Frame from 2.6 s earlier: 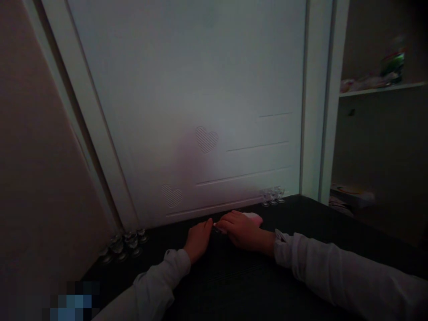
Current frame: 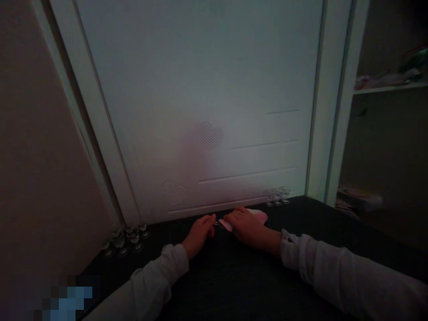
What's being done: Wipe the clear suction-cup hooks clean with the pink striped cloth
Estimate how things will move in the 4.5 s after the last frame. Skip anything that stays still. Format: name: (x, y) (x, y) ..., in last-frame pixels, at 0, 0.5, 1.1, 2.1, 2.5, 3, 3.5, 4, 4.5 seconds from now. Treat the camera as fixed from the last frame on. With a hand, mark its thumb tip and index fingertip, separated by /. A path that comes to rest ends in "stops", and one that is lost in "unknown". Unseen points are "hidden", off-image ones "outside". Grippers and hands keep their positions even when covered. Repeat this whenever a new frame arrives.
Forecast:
left hand: (218, 219)/(218, 222) (217, 221)/(220, 221) (216, 233)/(218, 222) (214, 220)/(217, 220) (213, 215)/(216, 219) (218, 224)/(218, 224) (219, 231)/(216, 223) (214, 216)/(216, 220) (218, 235)/(216, 224)

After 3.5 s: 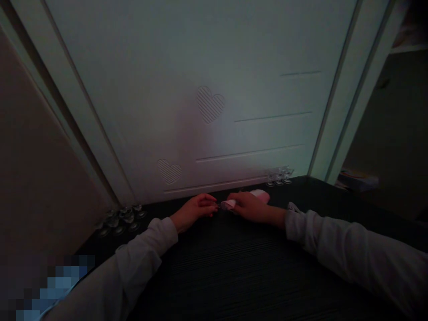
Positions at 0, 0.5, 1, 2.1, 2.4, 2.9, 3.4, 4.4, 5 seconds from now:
left hand: (218, 211)/(215, 202) (212, 196)/(214, 199) (216, 215)/(214, 203) (212, 195)/(216, 202) (212, 195)/(215, 202) (212, 195)/(216, 202) (214, 199)/(214, 200) unknown
right hand: (230, 206)/(228, 208) (232, 207)/(227, 206) (232, 207)/(219, 207) (230, 209)/(224, 210) (230, 208)/(221, 208) (231, 210)/(219, 207) (230, 211)/(222, 208) stops

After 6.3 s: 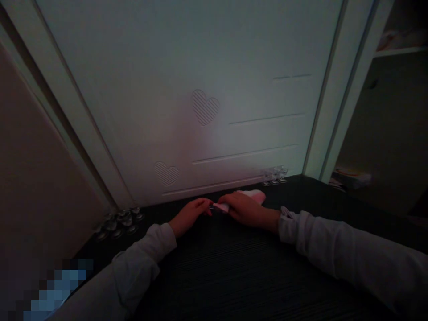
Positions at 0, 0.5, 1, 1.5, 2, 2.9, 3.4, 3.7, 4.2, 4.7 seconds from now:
left hand: (210, 201)/(214, 205) (211, 203)/(214, 208) (212, 211)/(215, 207) (212, 206)/(213, 208) (211, 214)/(213, 209) (209, 200)/(210, 219) (212, 208)/(210, 208) (210, 204)/(211, 208) (208, 197)/(209, 221) (210, 206)/(211, 211)

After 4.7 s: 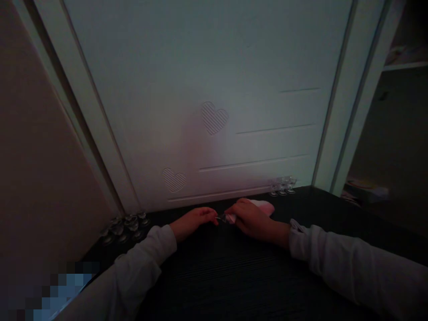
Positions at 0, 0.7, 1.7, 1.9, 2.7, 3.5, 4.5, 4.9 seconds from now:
pink striped cloth: (261, 207) (261, 207) (261, 206) (260, 205) (254, 201) (256, 201) stops
left hand: (217, 215)/(217, 220) (216, 219)/(216, 211) (218, 215)/(217, 208) (216, 204)/(217, 215) (219, 200)/(218, 220) (220, 206)/(216, 221) (221, 206)/(217, 219) (223, 216)/(222, 214)
right hand: (235, 219)/(225, 218) (236, 218)/(224, 213) (233, 220)/(228, 217) (235, 220)/(230, 218) (235, 212)/(235, 215) (238, 216)/(230, 217) (239, 214)/(230, 214) (239, 212)/(231, 212)

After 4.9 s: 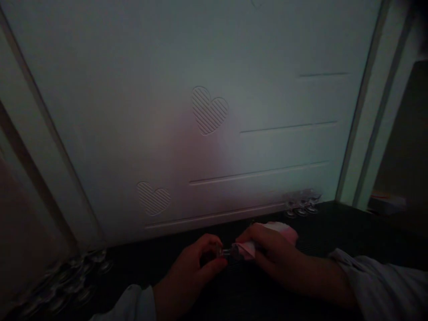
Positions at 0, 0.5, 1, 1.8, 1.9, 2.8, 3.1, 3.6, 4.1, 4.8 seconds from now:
pink striped cloth: (281, 232) (280, 230) (281, 232) (281, 230) (280, 229) (293, 240) (295, 244) (299, 246) (299, 246) (304, 250)
small clear stemmed suction-cup hook: (230, 252) (229, 251) (230, 254) (231, 245) (228, 243) (233, 257) (234, 268) (233, 265) (234, 271) (233, 276)
left hand: (226, 262)/(224, 255) (223, 265)/(222, 241) (224, 247)/(222, 256) (223, 240)/(223, 241) (221, 235)/(222, 241) (225, 256)/(224, 250) (227, 279)/(224, 259) (223, 258)/(224, 258) (231, 283)/(225, 262) (223, 260)/(224, 294)
right hand: (250, 251)/(237, 251) (247, 252)/(236, 250) (253, 255)/(237, 254) (250, 248)/(235, 245) (249, 246)/(234, 243) (250, 257)/(238, 255) (251, 266)/(238, 263) (254, 265)/(238, 261) (251, 267)/(239, 263) (251, 268)/(235, 262)

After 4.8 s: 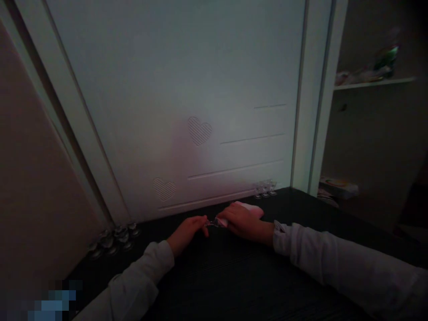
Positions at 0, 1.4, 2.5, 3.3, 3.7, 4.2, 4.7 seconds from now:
left hand: (208, 215)/(209, 232) (209, 224)/(210, 223) (209, 224)/(209, 226) (209, 227)/(209, 231) (211, 232)/(209, 233) (210, 229)/(213, 231) (210, 228)/(214, 227)
right hand: (225, 222)/(217, 220) (224, 226)/(216, 225) (224, 226)/(218, 225) (225, 227)/(219, 227) (226, 229)/(217, 228) (225, 225)/(219, 224) (224, 224)/(222, 228)

